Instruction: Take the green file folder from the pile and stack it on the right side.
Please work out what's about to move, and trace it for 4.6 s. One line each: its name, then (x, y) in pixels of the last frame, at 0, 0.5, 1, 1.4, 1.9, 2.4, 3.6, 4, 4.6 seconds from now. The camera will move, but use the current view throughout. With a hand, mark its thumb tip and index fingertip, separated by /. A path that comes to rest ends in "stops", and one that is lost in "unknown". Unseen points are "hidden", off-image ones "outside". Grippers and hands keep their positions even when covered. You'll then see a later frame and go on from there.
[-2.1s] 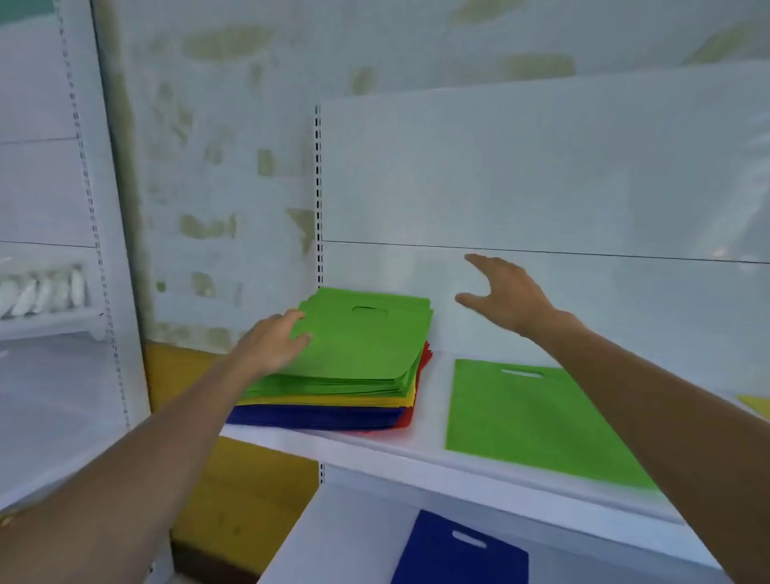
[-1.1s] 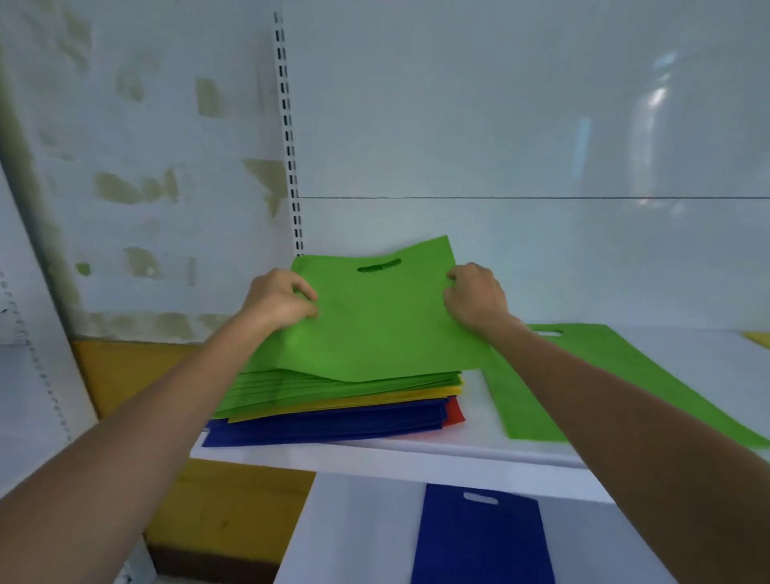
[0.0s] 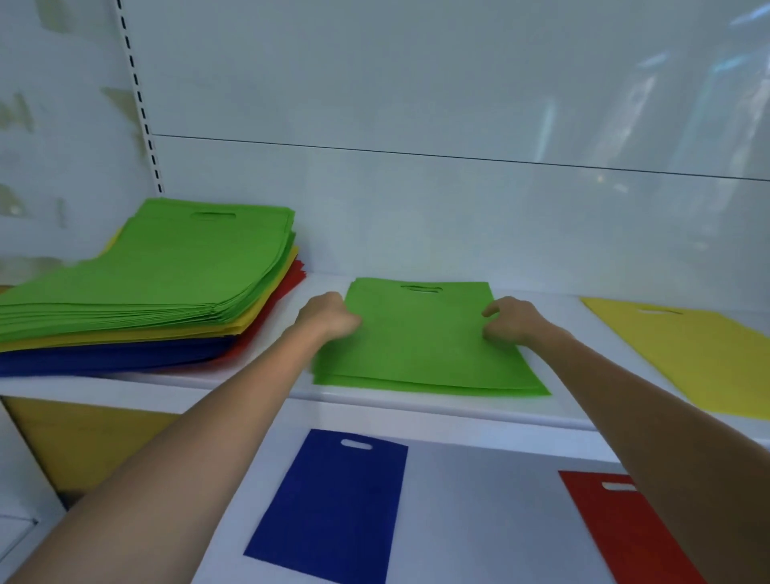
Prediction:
green flat bag with handle slot: (186, 253) (186, 253) (186, 253) (163, 257) (195, 237) (400, 245) (337, 312) stops
green flat bag with handle slot: hidden hidden hidden hidden hidden (142, 254) (142, 254) (135, 255) (164, 229)
left hand: (353, 321)/(346, 323) (286, 234)/(293, 213) (85, 266)/(68, 275) (87, 260)/(79, 256) (113, 213)/(136, 214) (339, 244)/(330, 235) (84, 247)/(100, 240) (81, 258)/(53, 276) (90, 199)/(94, 183)
right hand: (491, 326)/(486, 310) (419, 267)/(424, 251) (246, 256)/(272, 256) (249, 270)/(269, 269) (319, 224)/(321, 189) (477, 230)/(503, 217) (294, 228)/(307, 217) (247, 267)/(259, 270) (280, 213)/(293, 206)

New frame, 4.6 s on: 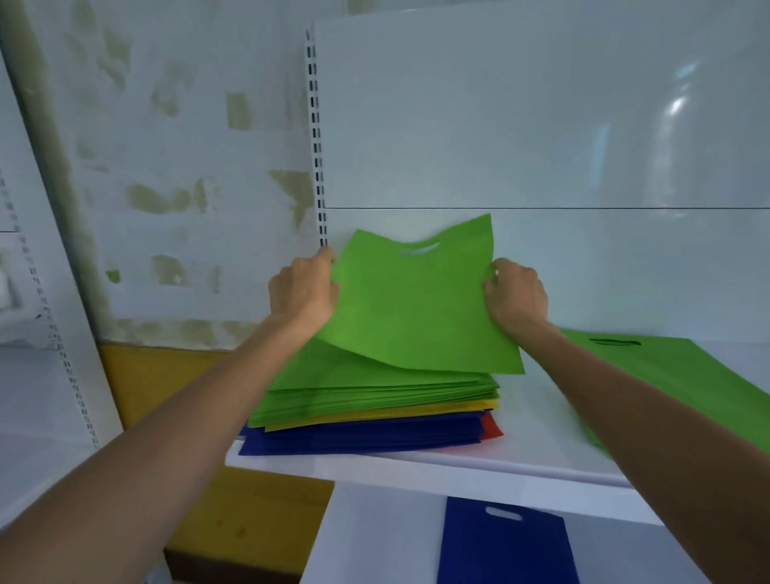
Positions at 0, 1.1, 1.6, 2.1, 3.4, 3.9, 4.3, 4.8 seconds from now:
green flat bag with handle slot: (415, 301) (688, 397) (642, 382) (642, 382) (642, 382) hidden hidden hidden
green flat bag with handle slot: hidden (430, 338) (430, 338) (378, 332) (708, 353) (667, 393) stops
green flat bag with handle slot: hidden hidden hidden hidden (435, 335) (435, 335) (435, 335) (384, 332)
left hand: (333, 275)/(330, 259) (592, 381)/(564, 366) (409, 304)/(414, 311) (300, 338)/(283, 349) (609, 342)/(585, 343) (593, 369)/(567, 366) (442, 294)/(442, 296) (297, 348)/(284, 361)
right hand: (492, 277)/(497, 269) (749, 375)/(742, 364) (560, 289)/(557, 282) (434, 331)/(458, 323) outside/(769, 318) (748, 354)/(758, 346) (579, 268)/(587, 266) (465, 323)/(474, 323)

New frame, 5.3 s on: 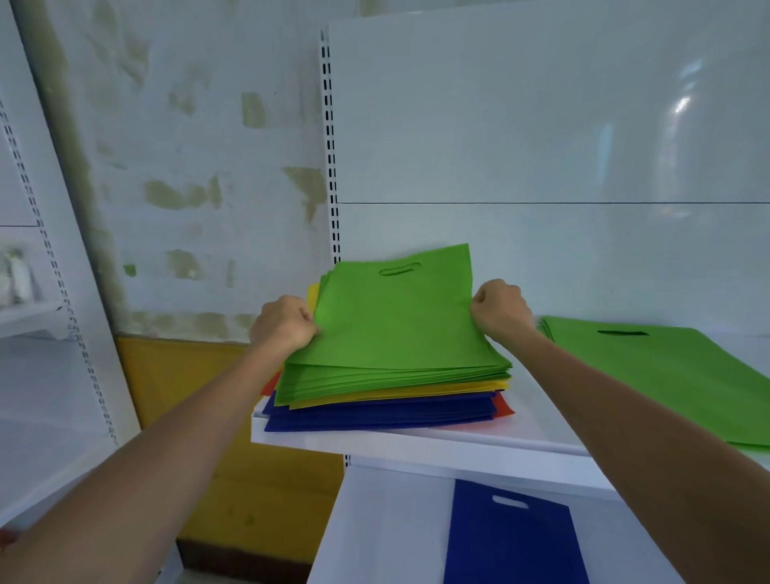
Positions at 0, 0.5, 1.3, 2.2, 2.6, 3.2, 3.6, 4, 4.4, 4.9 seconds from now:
green flat bag with handle slot: (397, 315) (530, 285) (641, 374) (662, 360) (662, 360) (662, 360) (662, 360) hidden hidden hidden
green flat bag with handle slot: hidden (414, 328) (414, 328) (414, 328) (388, 317) (466, 294) (640, 302) (664, 377) (662, 375) (655, 388)
left hand: (320, 325)/(312, 324) (439, 267)/(441, 264) (601, 384)/(603, 383) (317, 327)/(295, 342) (319, 327)/(304, 333) (382, 278)/(393, 279) (553, 303)/(543, 289) (601, 375)/(585, 366) (594, 368)/(604, 364) (456, 285)/(454, 285)
right hand: (487, 303)/(479, 311) (621, 255)/(611, 251) (746, 390)/(740, 377) (474, 297)/(486, 303) (456, 322)/(474, 315) (551, 252)/(543, 247) (721, 281)/(723, 271) (748, 379)/(742, 374) (741, 376)/(725, 370) (582, 278)/(570, 267)

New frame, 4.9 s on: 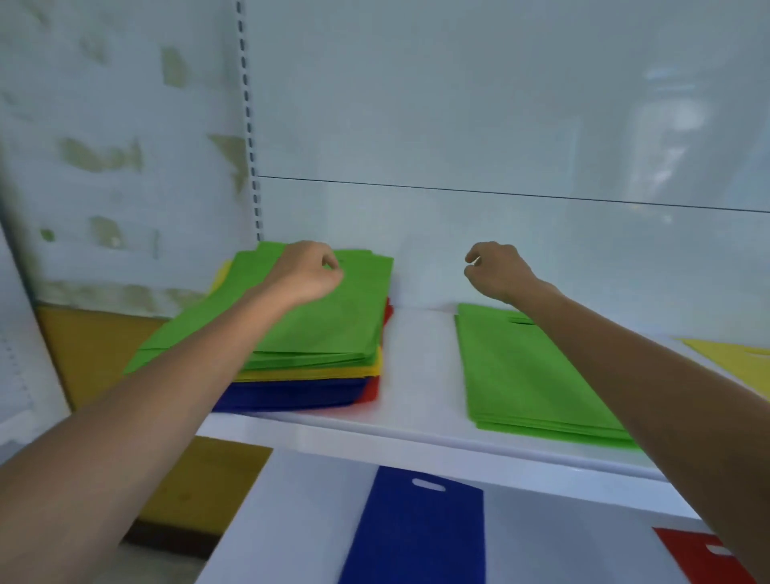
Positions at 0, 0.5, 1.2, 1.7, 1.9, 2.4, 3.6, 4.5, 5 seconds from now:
green flat bag with handle slot: (313, 315) (266, 302) (336, 276) (529, 290) (552, 330) (541, 368) (535, 369) (535, 369) hidden
green flat bag with handle slot: hidden hidden hidden (281, 305) (281, 305) (281, 305) (276, 305) (518, 313) (549, 370)
left hand: (336, 266)/(339, 266) (204, 304)/(190, 315) (242, 254)/(258, 251) (435, 284)/(439, 277) (467, 325)/(466, 317) (458, 347)/(455, 345) (198, 309)/(193, 282) (425, 299)/(427, 283) (467, 365)/(460, 353)
right hand: (471, 266)/(466, 256) (359, 305)/(368, 297) (434, 254)/(428, 240) (612, 271)/(615, 263) (627, 319)/(626, 310) (610, 360)/(606, 349) (357, 308)/(374, 303) (604, 287)/(604, 288) (619, 370)/(622, 370)

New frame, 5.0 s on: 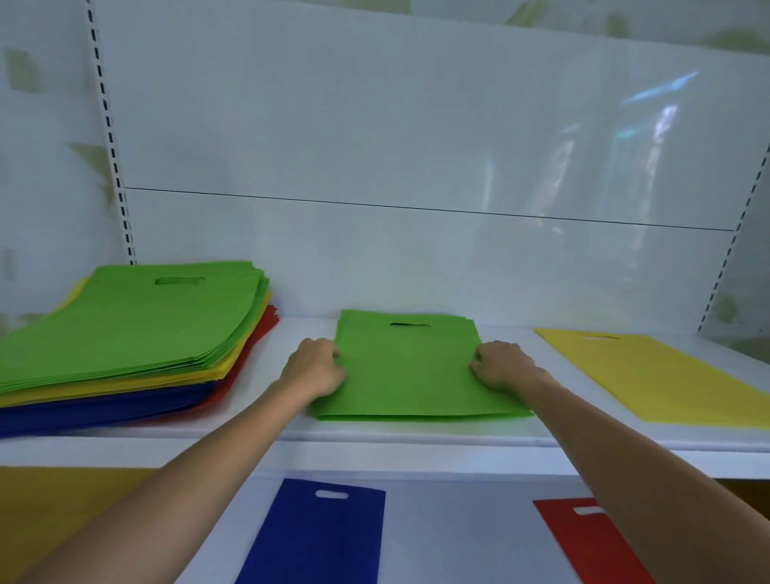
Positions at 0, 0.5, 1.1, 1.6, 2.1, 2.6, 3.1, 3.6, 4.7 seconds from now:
green flat bag with handle slot: (144, 319) (144, 319) (144, 319) (149, 317) (187, 298) (374, 295) (409, 363) (413, 358) (413, 358)
left hand: (338, 366)/(336, 357) (307, 326)/(305, 323) (51, 267)/(61, 269) (33, 325)/outside (62, 293)/(56, 283) (284, 288)/(290, 272) (334, 363)/(331, 360) (325, 316)/(317, 317) (22, 321)/(24, 311)
right hand: (476, 360)/(483, 360) (444, 311)/(456, 308) (206, 288)/(238, 285) (208, 316)/(241, 316) (259, 273)/(268, 269) (437, 263)/(436, 255) (471, 357)/(480, 355) (451, 313)/(457, 306) (233, 313)/(252, 309)

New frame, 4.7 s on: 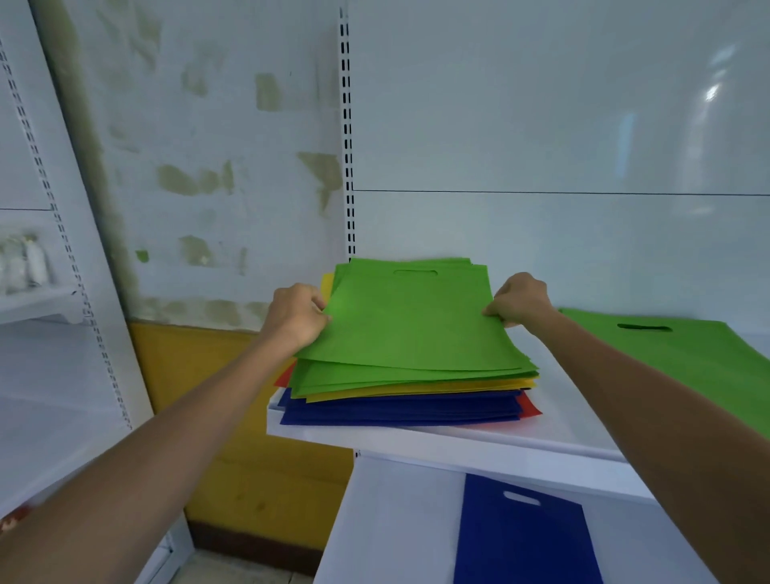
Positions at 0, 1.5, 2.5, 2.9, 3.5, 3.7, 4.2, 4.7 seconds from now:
green flat bag with handle slot: (411, 317) (729, 384) (712, 378) (712, 378) (712, 378) (712, 378) hidden hidden
green flat bag with handle slot: hidden (453, 324) (419, 327) (416, 318) (553, 289) (637, 285) (697, 376) (695, 373)
left hand: (327, 315)/(322, 306) (640, 388)/(621, 383) (345, 327)/(322, 334) (350, 321)/(333, 304) (472, 289)/(462, 264) (551, 278)/(536, 259) (619, 379)/(612, 372) (587, 313)/(577, 306)
right hand: (482, 312)/(497, 307) outside/(769, 367) (488, 306)/(499, 300) (479, 321)/(511, 317) (635, 269)/(635, 258) (717, 273)/(720, 268) outside/(769, 374) (752, 331)/(739, 320)

